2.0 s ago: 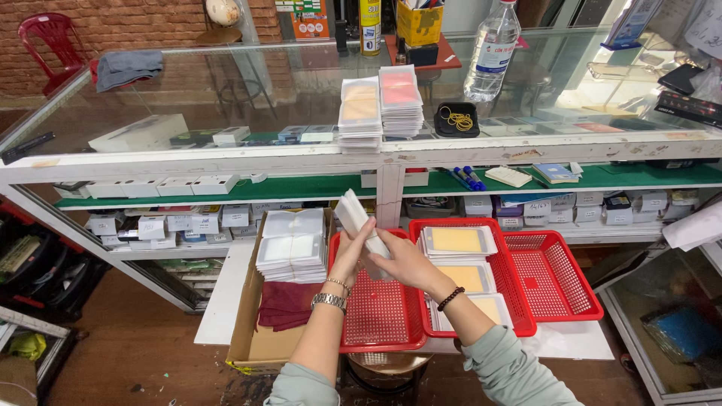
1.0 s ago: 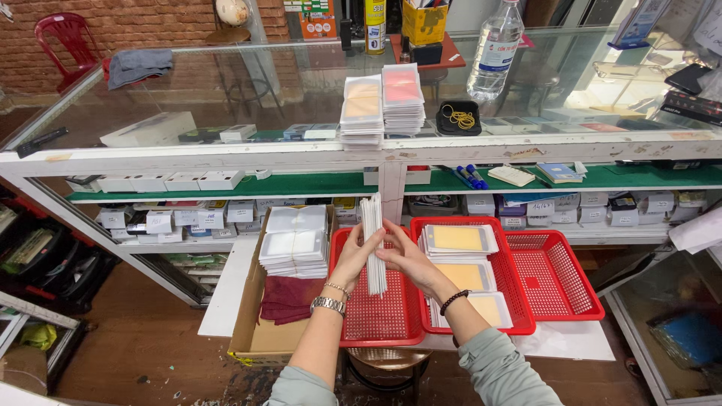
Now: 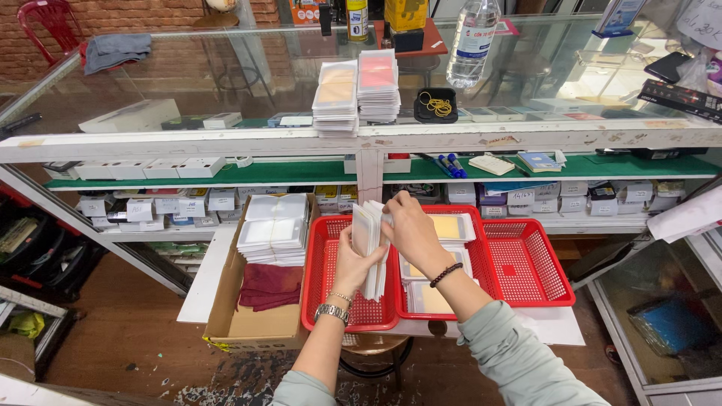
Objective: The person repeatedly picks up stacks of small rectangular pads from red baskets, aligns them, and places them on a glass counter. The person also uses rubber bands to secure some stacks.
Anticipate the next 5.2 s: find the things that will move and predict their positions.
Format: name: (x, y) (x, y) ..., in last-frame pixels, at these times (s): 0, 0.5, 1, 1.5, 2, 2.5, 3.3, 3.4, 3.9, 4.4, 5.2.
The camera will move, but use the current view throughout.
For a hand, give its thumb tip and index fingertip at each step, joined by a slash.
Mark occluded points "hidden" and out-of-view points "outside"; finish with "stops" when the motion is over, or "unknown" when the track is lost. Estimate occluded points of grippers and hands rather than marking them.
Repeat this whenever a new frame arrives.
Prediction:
banded stack of yellow pads in clear sleeves: (371, 248) (387, 255) (369, 244) (339, 217) (351, 237) (340, 180) (312, 87) (315, 85) (338, 85) stops
left hand: (388, 247)/(360, 224) (411, 256)/(375, 227) (384, 237)/(359, 217) (341, 197)/(319, 193) (337, 238)/(332, 215) (320, 158)/(323, 159) (291, 74)/(282, 52) (296, 70)/(282, 46) (403, 171)/(404, 168) (432, 193)/(443, 206) (443, 180)/(443, 182)
right hand: (385, 223)/(387, 212) (407, 222)/(405, 215) (379, 208)/(381, 199) (328, 225)/(334, 191) (351, 236)/(360, 209) (337, 175)/(342, 167) (309, 88)/(311, 89) (322, 86)/(321, 89) (443, 181)/(447, 168) (472, 201)/(464, 186) (479, 205)/(499, 213)

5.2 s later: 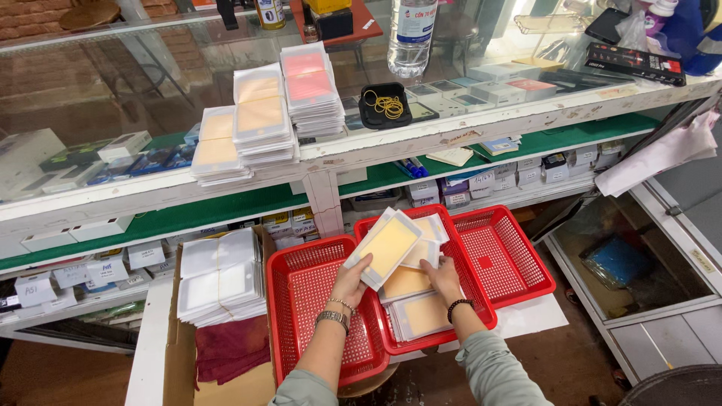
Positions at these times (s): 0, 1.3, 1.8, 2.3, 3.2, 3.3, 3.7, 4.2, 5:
thick stack of yellow pads in clear sleeves: (386, 248) (343, 263) (364, 281) (337, 288) (341, 295) (342, 295) (363, 302) (369, 309) (366, 302)
left hand: (372, 248)/(374, 243) (338, 251)/(343, 248) (342, 250)/(365, 256) (328, 271)/(343, 271) (340, 278)/(352, 279) (340, 277)/(351, 280) (337, 266)/(371, 276) (372, 289)/(378, 287) (363, 280)/(369, 282)
right hand: (418, 257)/(441, 256) (428, 244)/(426, 252) (418, 224)/(419, 213) (398, 303)/(388, 279) (394, 333)/(432, 301) (398, 326)/(432, 301) (403, 304)/(405, 270) (383, 277)/(385, 257) (463, 323)/(461, 299)

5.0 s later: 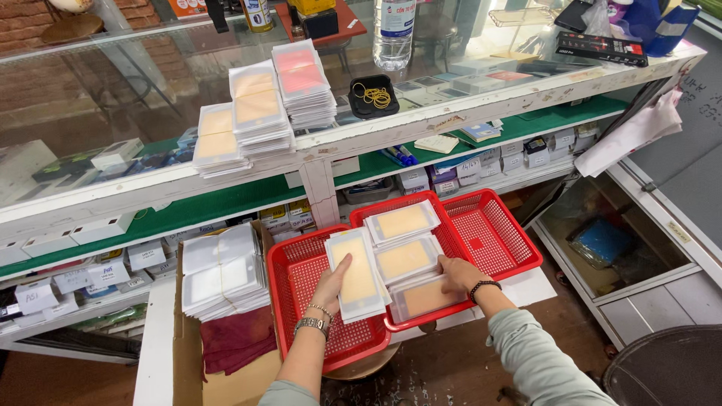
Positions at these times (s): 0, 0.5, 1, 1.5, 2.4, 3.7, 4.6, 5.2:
thick stack of yellow pads in clear sleeves: (355, 272) (356, 281) (391, 286) (373, 265) (365, 263) (354, 276) (342, 264) (319, 271)
left hand: (352, 252)/(358, 257) (351, 259)/(356, 264) (394, 271)/(398, 272) (367, 254)/(373, 253) (358, 253)/(364, 252) (350, 260)/(357, 258) (341, 254)/(347, 252) (315, 257)/(326, 259)
right hand: (442, 287)/(440, 267) (449, 246)/(446, 246) (432, 225)/(431, 227) (435, 292)/(453, 268) (432, 242)/(431, 236) (441, 216)/(439, 207) (376, 241)/(385, 218) (392, 263)/(381, 242)

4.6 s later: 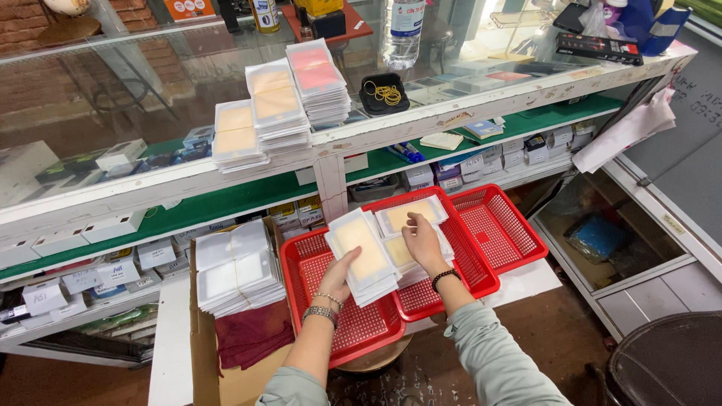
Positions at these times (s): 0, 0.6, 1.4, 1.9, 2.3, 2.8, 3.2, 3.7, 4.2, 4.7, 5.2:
thick stack of yellow pads in clear sleeves: (362, 254) (339, 261) (367, 264) (375, 266) (380, 268) (379, 267) (371, 264) (376, 261) (350, 259) (344, 274) (342, 277)
left hand: (362, 243)/(365, 242) (335, 248)/(344, 250) (359, 247)/(370, 252) (343, 245)/(370, 246) (374, 254)/(380, 258) (349, 244)/(374, 245) (365, 251)/(373, 254) (343, 238)/(370, 239) (361, 265)/(342, 253) (347, 292)/(322, 264) (348, 283)/(330, 269)
right hand: (393, 231)/(400, 210) (407, 253)/(396, 233) (428, 258)/(413, 231) (437, 223)/(429, 213) (433, 258)/(420, 236) (423, 234)/(407, 220) (434, 263)/(420, 237) (417, 233)/(398, 225) (357, 260)/(354, 241) (373, 248)/(361, 241) (361, 249)/(349, 254)

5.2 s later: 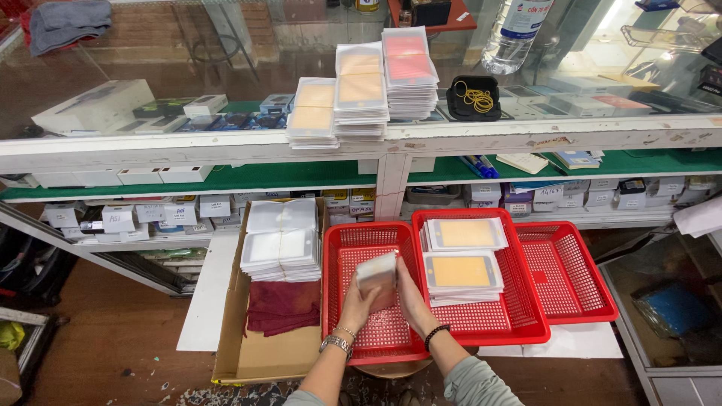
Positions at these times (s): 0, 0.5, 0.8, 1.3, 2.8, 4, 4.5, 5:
thick stack of yellow pads in clear sleeves: (378, 279) (331, 256) (294, 258) (323, 265) (296, 164) (317, 100) stops
loose stack of yellow pads in clear sleeves: hidden hidden hidden hidden hidden hidden (469, 257) (470, 237)
left hand: (383, 287)/(368, 267) (323, 242)/(324, 237) (279, 240)/(291, 241) (309, 251)/(322, 251) (283, 219)/(269, 193) (454, 233)/(457, 237) (437, 235)/(459, 258) (449, 251)/(464, 234)
right hand: (404, 257)/(390, 257) (349, 244)/(351, 235) (338, 267)/(348, 263) (328, 242)/(334, 241) (304, 194)/(303, 184) (481, 285)/(471, 252) (497, 271)/(488, 245) (487, 292)/(472, 265)

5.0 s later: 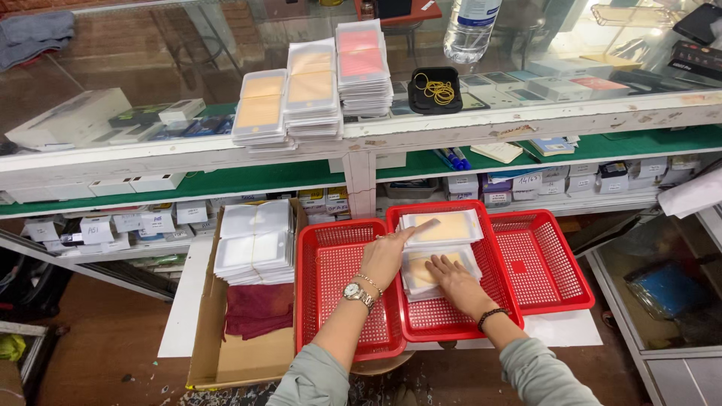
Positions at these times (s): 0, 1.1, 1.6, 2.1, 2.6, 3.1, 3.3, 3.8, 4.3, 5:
loose stack of yellow pads in clear sleeves: (415, 231) (384, 244) (388, 260) (393, 264) (431, 232) (448, 248) (426, 240) (372, 262) (392, 264) (393, 269)
left hand: (395, 246)/(410, 228) (371, 242)/(380, 239) (377, 254)/(383, 251) (381, 244)/(394, 243) (427, 250)/(411, 227) (444, 247)/(440, 234) (421, 224)/(431, 229) (364, 240)/(387, 237) (384, 247)/(407, 245) (389, 254)/(392, 253)
right hand: (440, 283)/(426, 258) (443, 277)/(426, 256) (441, 243)/(434, 230) (418, 251)/(426, 234) (434, 246)/(437, 228) (453, 256)/(453, 244) (450, 232)/(436, 229) (449, 277)/(435, 260) (443, 262)/(429, 234) (470, 249)/(449, 237)

